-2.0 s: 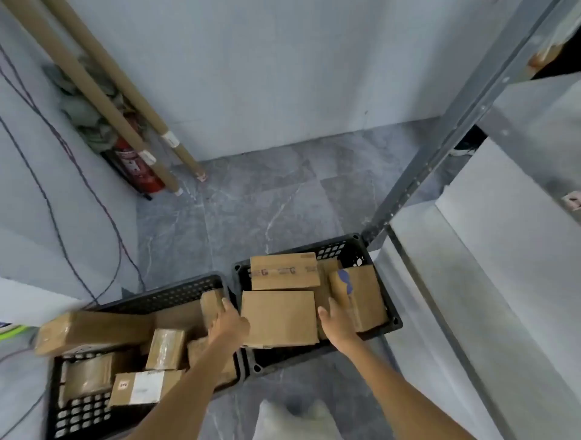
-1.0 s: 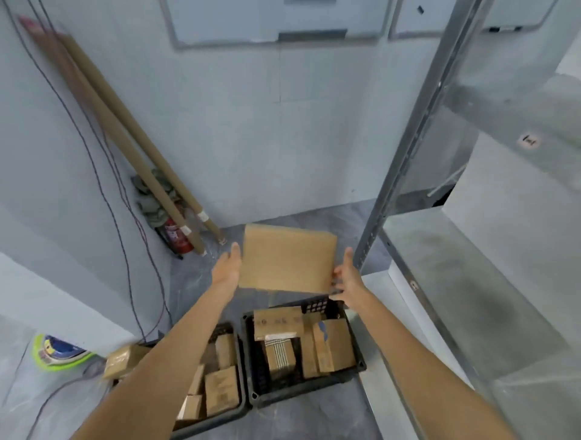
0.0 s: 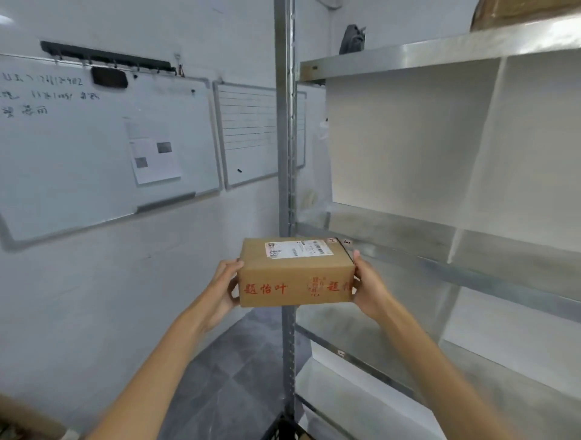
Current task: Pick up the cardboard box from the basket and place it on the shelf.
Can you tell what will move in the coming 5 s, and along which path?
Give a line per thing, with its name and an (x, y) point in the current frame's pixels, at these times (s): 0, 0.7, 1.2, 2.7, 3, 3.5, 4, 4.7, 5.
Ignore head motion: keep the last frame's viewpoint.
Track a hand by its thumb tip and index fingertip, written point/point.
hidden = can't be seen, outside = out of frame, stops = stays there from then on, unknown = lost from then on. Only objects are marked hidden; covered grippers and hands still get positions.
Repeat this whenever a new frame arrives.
cardboard box with red printed characters: (297, 271) (455, 286) (577, 327) outside outside outside outside outside outside
left hand: (243, 261)/(248, 265) (400, 296)/(385, 281) (498, 351)/(472, 309) outside outside outside outside/(556, 397) outside outside
right hand: (352, 249)/(338, 257) (558, 302)/(570, 310) outside outside outside outside outside outside unknown

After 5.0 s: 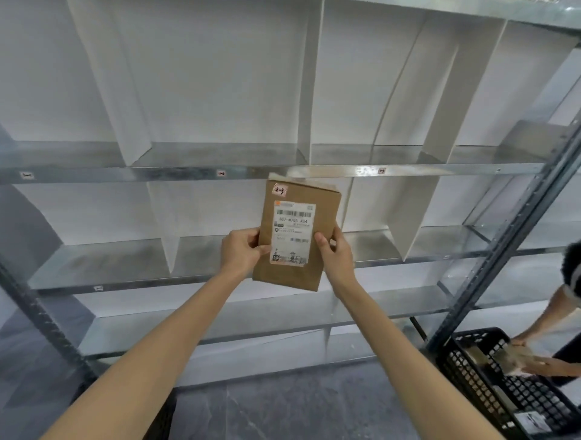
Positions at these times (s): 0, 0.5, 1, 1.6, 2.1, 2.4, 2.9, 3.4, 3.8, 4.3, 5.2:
cardboard box with red printed characters: (296, 233) (324, 251) (359, 235) (347, 221) (330, 230) (327, 229) (319, 224) (320, 222) stops
left hand: (270, 250)/(269, 234) (307, 270)/(306, 258) (339, 241)/(336, 230) (340, 226)/(328, 219) (322, 227)/(314, 226) (322, 233)/(312, 226) (312, 231)/(304, 220) (318, 227)/(310, 228) (325, 216)/(321, 217) (312, 195)/(316, 200) outside
right hand: (318, 232)/(320, 218) (347, 248)/(353, 232) (377, 235)/(383, 229) (364, 229)/(362, 219) (350, 238)/(347, 224) (349, 244)/(344, 227) (335, 234)/(335, 223) (337, 235)/(343, 221) (351, 218)/(350, 208) (325, 196)/(320, 201) (107, 345)/(102, 358)

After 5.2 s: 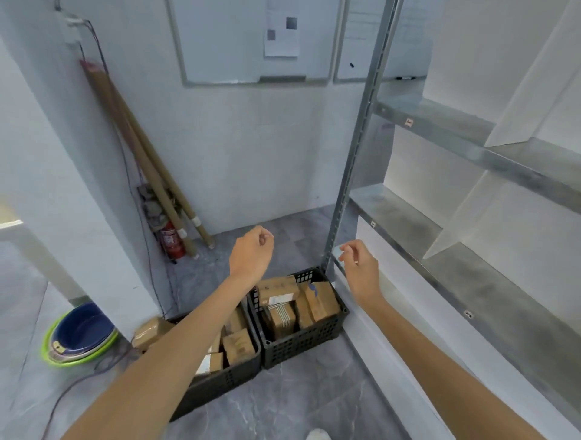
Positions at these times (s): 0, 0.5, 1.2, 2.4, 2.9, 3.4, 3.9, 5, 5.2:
narrow cardboard box with logo tape: (278, 290) (278, 290) (277, 295) (314, 142) (356, 152) (453, 203) outside outside outside
left hand: (267, 235)/(274, 240) (264, 227)/(266, 231) (262, 282)/(255, 276) (279, 122)/(285, 136) (304, 138)/(312, 138) (395, 160)/(401, 166) (565, 269)/(569, 245) outside outside
right hand: (349, 249)/(340, 253) (323, 222)/(321, 226) (300, 271)/(299, 271) (357, 116)/(347, 127) (389, 150)/(388, 156) (512, 218)/(509, 223) outside outside outside

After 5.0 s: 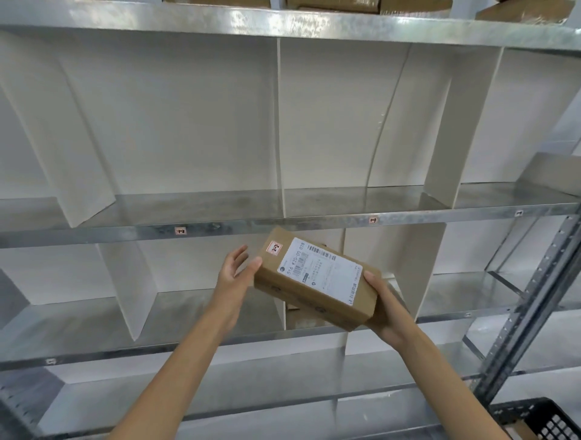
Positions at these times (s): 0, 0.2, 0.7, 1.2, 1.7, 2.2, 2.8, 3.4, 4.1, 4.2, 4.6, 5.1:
narrow cardboard box with logo tape: (316, 278) (301, 276) (247, 293) (160, 323) (155, 315) (171, 289) (171, 298) (173, 291) stops
left hand: (268, 255)/(251, 242) (293, 282)/(276, 274) (241, 304)/(228, 272) (142, 334)/(135, 312) (137, 334)/(134, 317) (163, 306)/(156, 296) (157, 315)/(157, 302) (159, 307)/(158, 295) (142, 317)/(145, 312) (135, 319)/(145, 317) (9, 383)/(24, 383) outside
right hand: (364, 271)/(347, 269) (338, 282)/(334, 276) (255, 344)/(272, 300) (168, 347)/(181, 326) (160, 340)/(177, 321) (174, 303)/(187, 291) (171, 320)/(184, 299) (178, 304)/(189, 292) (185, 308)/(191, 297) (183, 307)/(184, 301) (92, 340)/(85, 344) outside

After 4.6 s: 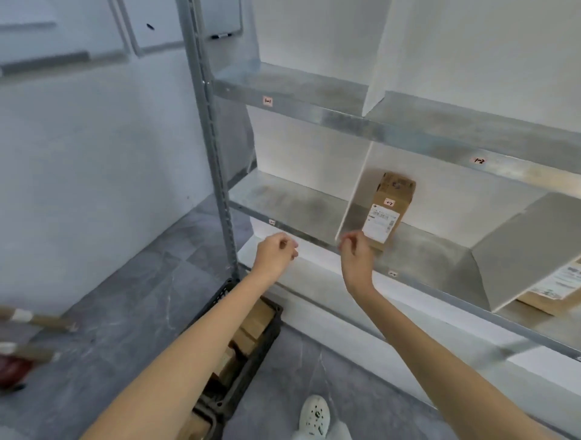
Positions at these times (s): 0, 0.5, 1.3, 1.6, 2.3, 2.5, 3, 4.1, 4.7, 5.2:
cardboard box with green striped tape: (225, 365) (225, 365) (225, 365) (212, 363) (191, 317) (165, 272) (108, 137) (365, 123) (570, 162) outside
left hand: (288, 242)/(297, 248) (116, 339)/(124, 341) (173, 352)/(174, 350) (197, 367)/(186, 368) (178, 316)/(172, 316) (156, 271)/(152, 275) (119, 136)/(62, 136) (305, 128)/(324, 126) outside/(575, 190) outside
right hand: (348, 239)/(341, 239) (207, 306)/(199, 311) (215, 323)/(212, 328) (217, 340)/(219, 336) (202, 301)/(197, 295) (184, 254)/(176, 249) (119, 146)/(109, 121) (430, 158)/(419, 149) outside outside

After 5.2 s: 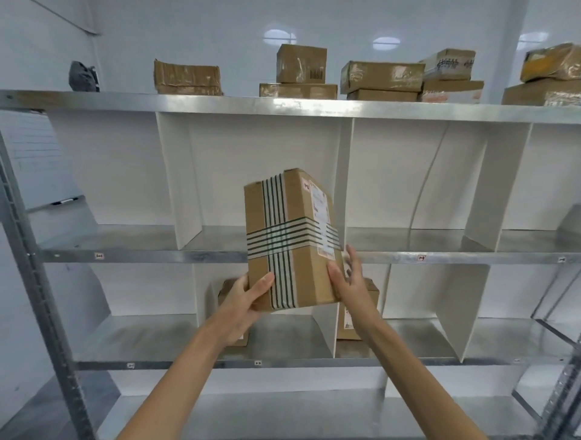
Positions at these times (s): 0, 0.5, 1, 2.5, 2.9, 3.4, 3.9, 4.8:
cardboard box with green striped tape: (292, 240) (277, 239) (277, 241) (284, 255) (232, 219) (237, 206) (232, 208) (216, 202)
left hand: (273, 280)/(274, 269) (254, 259)/(244, 235) (263, 266)/(251, 240) (258, 275)/(254, 257) (213, 239)/(211, 224) (217, 219)/(222, 212) (217, 224)/(215, 217) (195, 222)/(192, 204)
right hand: (327, 260)/(341, 240) (293, 267)/(315, 243) (305, 268)/(307, 256) (295, 284)/(311, 262) (246, 243)/(265, 223) (246, 224)/(261, 210) (243, 229)/(255, 212) (239, 223)/(262, 211)

